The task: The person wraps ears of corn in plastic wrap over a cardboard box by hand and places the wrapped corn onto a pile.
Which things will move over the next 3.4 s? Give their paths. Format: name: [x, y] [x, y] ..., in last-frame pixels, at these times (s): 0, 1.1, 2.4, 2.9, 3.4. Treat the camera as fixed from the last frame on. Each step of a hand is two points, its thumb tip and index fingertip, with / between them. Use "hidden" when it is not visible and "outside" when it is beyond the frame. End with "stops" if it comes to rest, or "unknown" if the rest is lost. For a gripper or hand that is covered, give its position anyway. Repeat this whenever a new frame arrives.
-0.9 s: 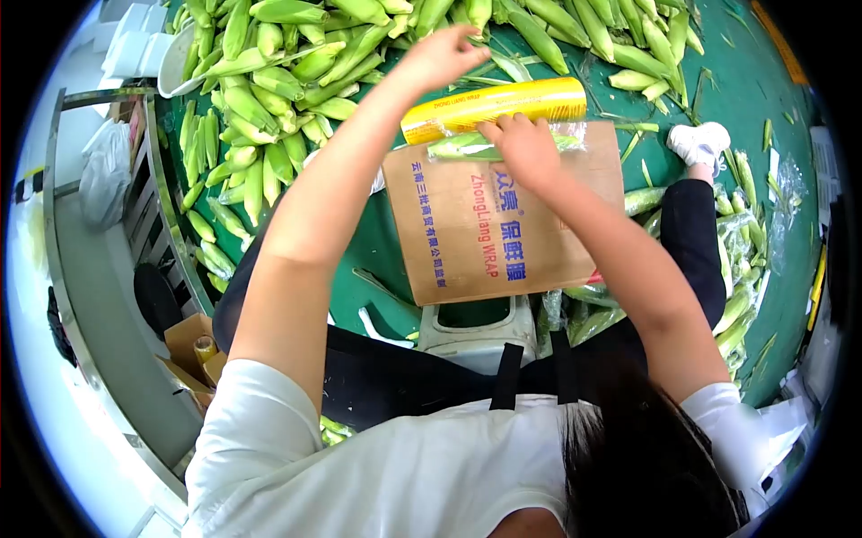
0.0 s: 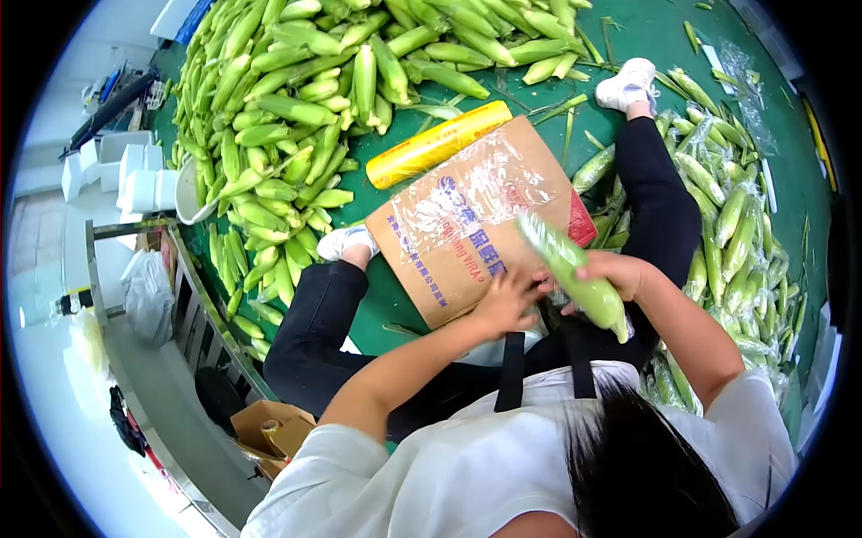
left hand: [526, 309]/[533, 280] [542, 288]/[560, 267] [450, 216]/[444, 195] [399, 203]/[425, 184] [412, 204]/[440, 189]
right hand: [573, 283]/[549, 286] [572, 66]/[572, 48] [479, 170]/[474, 171] [532, 129]/[536, 128] [508, 156]/[508, 165]

